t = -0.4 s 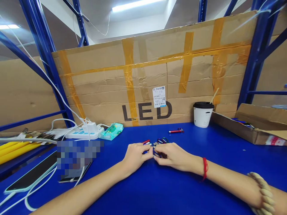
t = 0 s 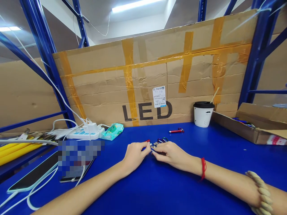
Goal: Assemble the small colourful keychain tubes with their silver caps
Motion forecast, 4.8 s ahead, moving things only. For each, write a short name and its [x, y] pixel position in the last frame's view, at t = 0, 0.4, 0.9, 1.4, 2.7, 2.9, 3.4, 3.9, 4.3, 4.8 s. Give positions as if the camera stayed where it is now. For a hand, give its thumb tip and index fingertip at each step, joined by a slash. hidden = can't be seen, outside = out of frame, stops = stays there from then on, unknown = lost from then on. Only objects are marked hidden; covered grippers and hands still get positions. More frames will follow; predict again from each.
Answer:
left hand: [149, 144]/[146, 155] [149, 142]/[147, 151] [150, 143]/[149, 154] [152, 145]/[149, 159] [150, 144]/[151, 152] [150, 144]/[150, 152] [151, 143]/[150, 150] [154, 147]/[154, 146] [152, 147]/[152, 146] [153, 146]/[154, 144]
right hand: [153, 153]/[159, 160] [155, 148]/[149, 142] [155, 151]/[149, 145] [155, 154]/[152, 153] [154, 152]/[155, 153] [155, 151]/[156, 153] [155, 146]/[157, 152] [158, 137]/[154, 136] [171, 135]/[172, 137] [155, 139]/[155, 143]

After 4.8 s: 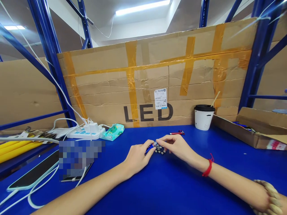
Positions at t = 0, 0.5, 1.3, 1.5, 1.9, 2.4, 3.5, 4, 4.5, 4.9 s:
left hand: [154, 148]/[155, 145] [151, 143]/[154, 144] [152, 146]/[155, 145] [150, 144]/[155, 141] [148, 153]/[156, 148] [148, 155]/[154, 150] [149, 151]/[153, 140] stops
right hand: [156, 141]/[156, 145] [159, 138]/[157, 141] [159, 142]/[157, 143] [161, 140]/[158, 141] [162, 139]/[159, 141] [162, 143]/[159, 143] [163, 141]/[158, 141] [163, 141]/[157, 139] [161, 142]/[156, 140] [159, 145]/[152, 143]

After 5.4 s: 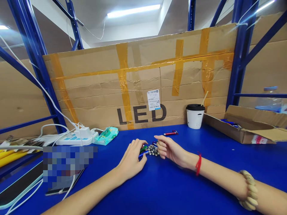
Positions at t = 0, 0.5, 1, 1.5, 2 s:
right hand: [154, 136]/[165, 146] [149, 145]/[164, 155] [147, 159]/[162, 167] [147, 162]/[161, 170] [148, 175]/[156, 176]

